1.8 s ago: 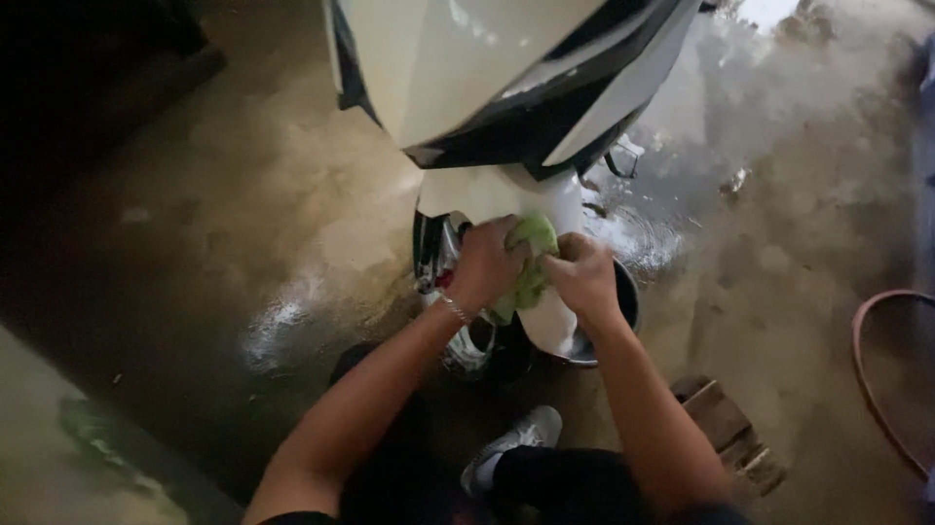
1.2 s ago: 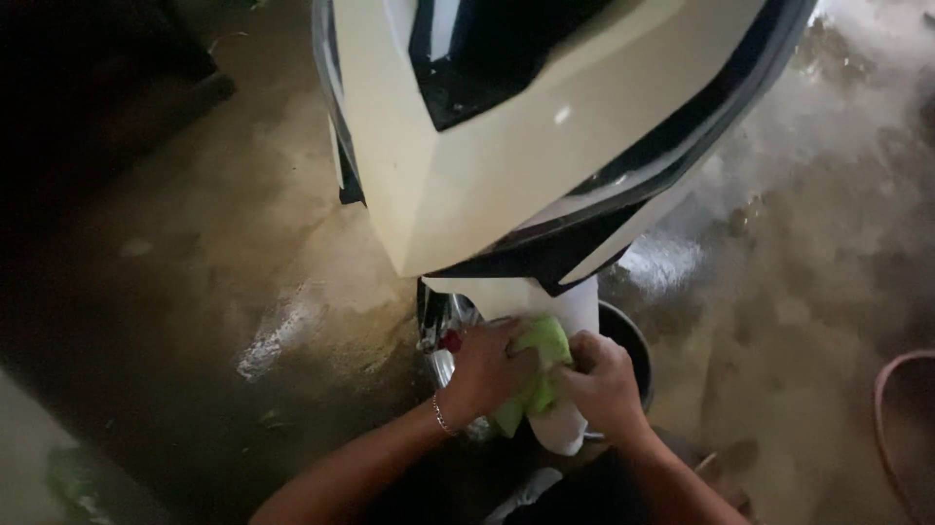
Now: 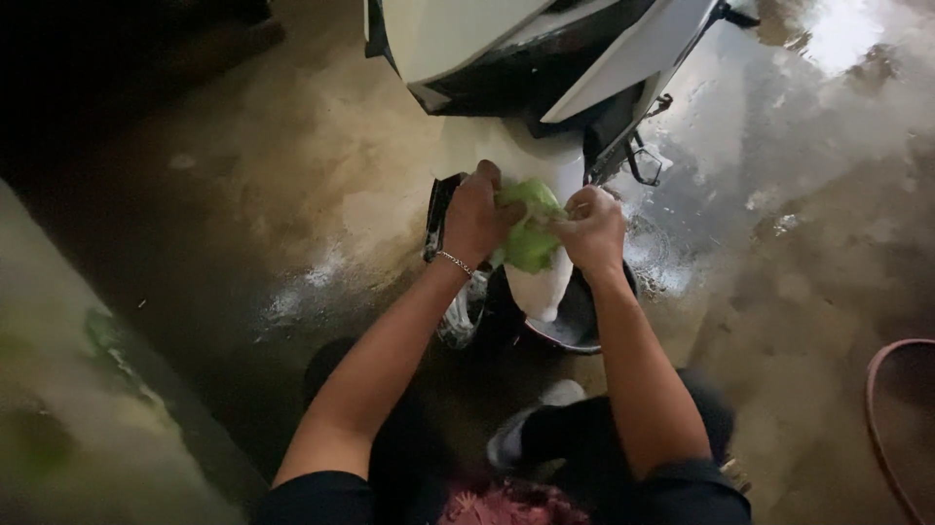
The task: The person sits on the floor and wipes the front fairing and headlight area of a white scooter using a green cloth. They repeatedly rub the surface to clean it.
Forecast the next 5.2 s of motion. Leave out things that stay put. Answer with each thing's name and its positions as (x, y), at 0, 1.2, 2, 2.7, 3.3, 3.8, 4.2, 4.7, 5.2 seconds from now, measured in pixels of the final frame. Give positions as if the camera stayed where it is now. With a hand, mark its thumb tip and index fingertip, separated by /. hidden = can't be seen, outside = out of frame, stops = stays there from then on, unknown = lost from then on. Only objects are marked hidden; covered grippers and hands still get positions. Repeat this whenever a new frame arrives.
green cloth: (530, 223) (535, 241) (525, 235) (519, 220) (532, 169) (530, 168) (532, 165) (527, 194) (515, 200)
left hand: (518, 206)/(497, 191) (518, 267)/(516, 260) (499, 257)/(510, 221) (508, 269)/(507, 217) (523, 215)/(528, 182) (519, 219)/(510, 159) (525, 217)/(537, 180) (524, 233)/(490, 180) (510, 218)/(473, 167)
right hand: (553, 214)/(569, 207) (528, 273)/(545, 255) (518, 259)/(556, 233) (494, 262)/(505, 246) (518, 203)/(545, 166) (527, 193)/(564, 148) (526, 205)/(551, 167) (535, 216)/(572, 174) (518, 228)/(565, 180)

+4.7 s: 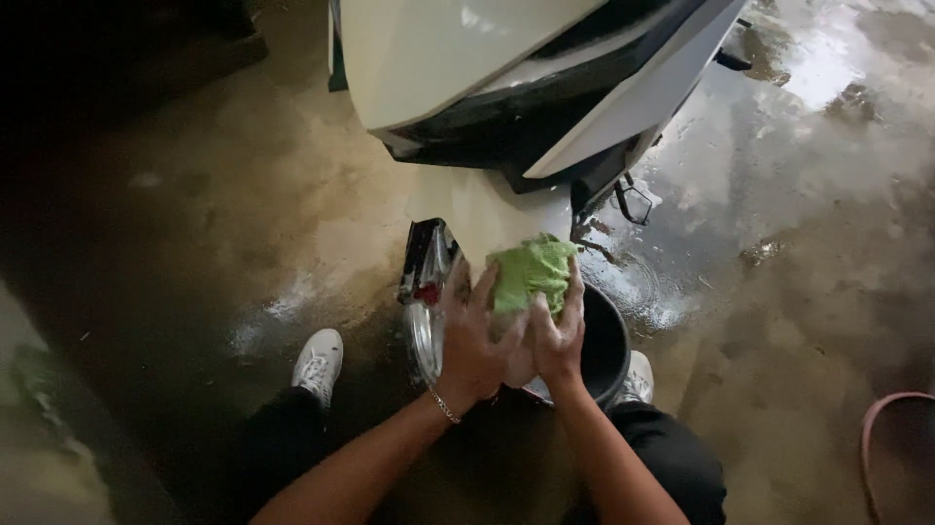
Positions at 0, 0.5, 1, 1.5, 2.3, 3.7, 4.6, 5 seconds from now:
green cloth: (529, 276) (517, 282) (473, 284) (388, 254) (439, 234) (367, 245) (345, 268) (353, 287)
left hand: (525, 319)/(492, 263) (512, 308)/(476, 250) (455, 286)/(437, 256) (372, 231)/(363, 211) (447, 309)/(393, 227) (368, 280)/(338, 255) (326, 290)/(317, 281) (361, 296)/(331, 256)
right hand: (536, 297)/(574, 254) (517, 307)/(567, 261) (461, 321)/(503, 271) (376, 289)/(399, 232) (458, 255)/(461, 213) (377, 279)/(369, 269) (353, 313)/(335, 301) (388, 311)/(376, 311)

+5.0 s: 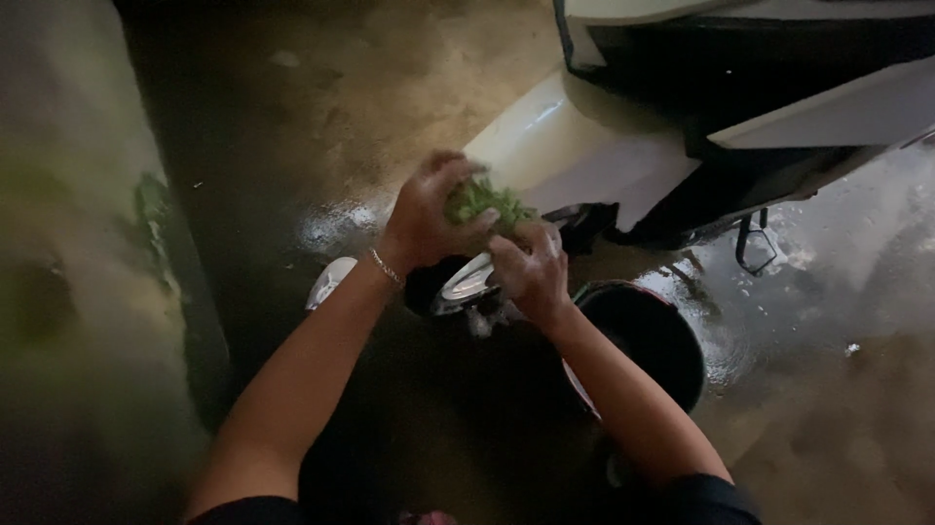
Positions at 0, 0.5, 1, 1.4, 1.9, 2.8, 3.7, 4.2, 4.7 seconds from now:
green cloth: (485, 206) (484, 251) (475, 260) (514, 252) (504, 248) (424, 299) (513, 204) (468, 227) hidden
left hand: (495, 215)/(484, 162) (476, 222)/(481, 156) (474, 260)/(462, 202) (461, 247)/(462, 221) (460, 240)/(464, 213) (442, 222)/(440, 208) (476, 228)/(438, 194) (460, 236)/(437, 202) (468, 237)/(429, 198)
right hand: (502, 245)/(493, 239) (477, 262)/(500, 242) (475, 269)/(489, 255) (548, 238)/(550, 256) (512, 257)/(526, 219) (433, 281)/(419, 276) (524, 205)/(530, 220) (463, 244)/(464, 229) (447, 258)/(451, 240)

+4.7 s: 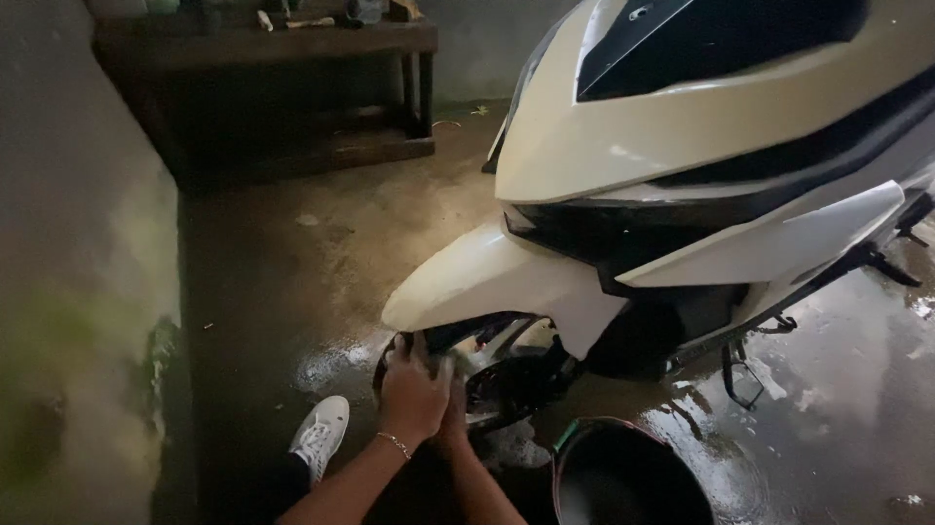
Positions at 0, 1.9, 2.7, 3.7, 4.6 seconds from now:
green cloth: hidden (494, 346) (489, 340) (452, 345) (466, 347)
right hand: (440, 381)/(445, 363) (489, 359)/(513, 348) (476, 374)/(481, 368) (454, 355)/(463, 323) (450, 389)/(444, 375)

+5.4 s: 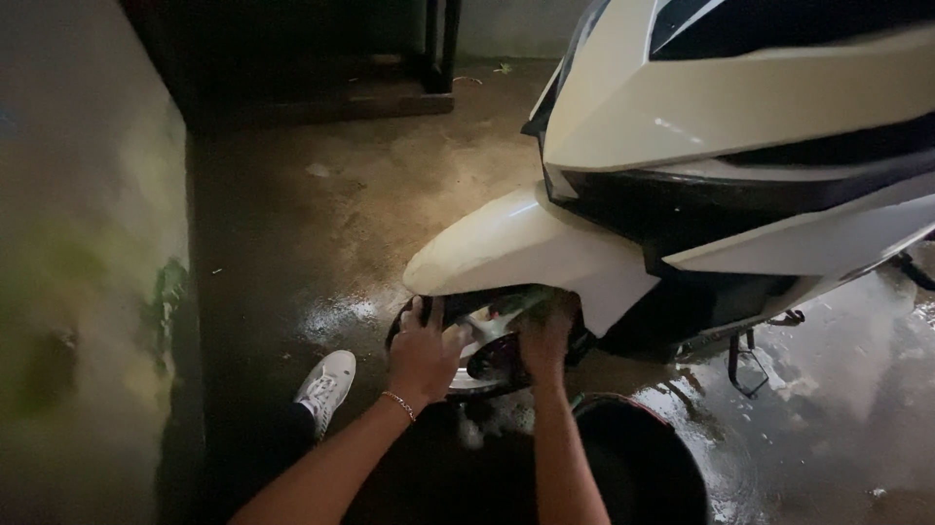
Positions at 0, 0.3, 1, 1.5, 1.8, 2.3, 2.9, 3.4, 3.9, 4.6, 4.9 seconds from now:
green cloth: (532, 303) (524, 302) (463, 318) (497, 309) (470, 311) (474, 309) (500, 263) (560, 240) (538, 244) (578, 238) (552, 238)
left hand: (468, 327)/(438, 292) (461, 328)/(439, 295) (457, 333)/(435, 305) (465, 332)/(438, 288) (464, 332)/(437, 288) (481, 344)/(463, 340) (483, 301)/(466, 278) (477, 296)/(469, 261) (471, 298)/(465, 254) (459, 307)/(419, 252) (480, 308)/(452, 246)
right hand: (536, 301)/(533, 299) (528, 300)/(535, 290) (468, 325)/(465, 314) (520, 304)/(520, 294) (480, 316)/(490, 284) (500, 307)/(501, 300) (503, 289)/(503, 278) (532, 285)/(538, 254) (520, 279)/(526, 259) (527, 276)/(556, 241) (514, 286)/(530, 243)

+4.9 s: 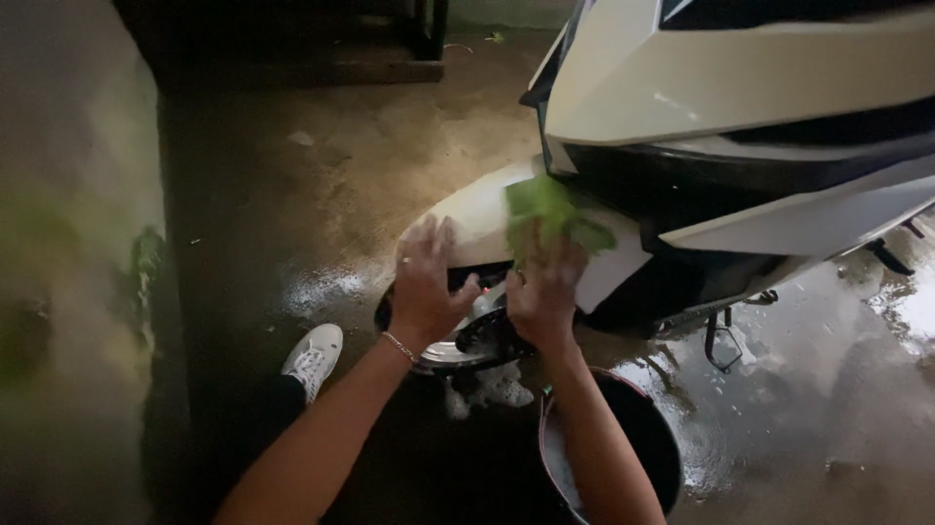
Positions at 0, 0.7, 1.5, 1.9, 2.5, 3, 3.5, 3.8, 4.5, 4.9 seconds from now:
green cloth: (549, 216) (489, 219) (459, 226) (426, 227) (418, 230) (425, 236) (430, 235) (430, 233) (428, 248) (423, 251)
left hand: (474, 284)/(447, 221) (484, 247)/(469, 212) (446, 242)/(448, 221) (409, 243)/(410, 228) (418, 254)/(410, 242) (462, 284)/(469, 251) (459, 271)/(462, 258) (444, 258)/(429, 240) (421, 258)/(394, 244) (421, 250)/(427, 254)
right hand: (510, 264)/(527, 220) (510, 263)/(508, 251) (535, 259)/(557, 229) (549, 257)/(570, 224) (548, 261)/(565, 224) (473, 283)/(464, 238) (471, 283)/(461, 246) (471, 290)/(456, 251) (464, 286)/(453, 265) (468, 286)/(447, 265)

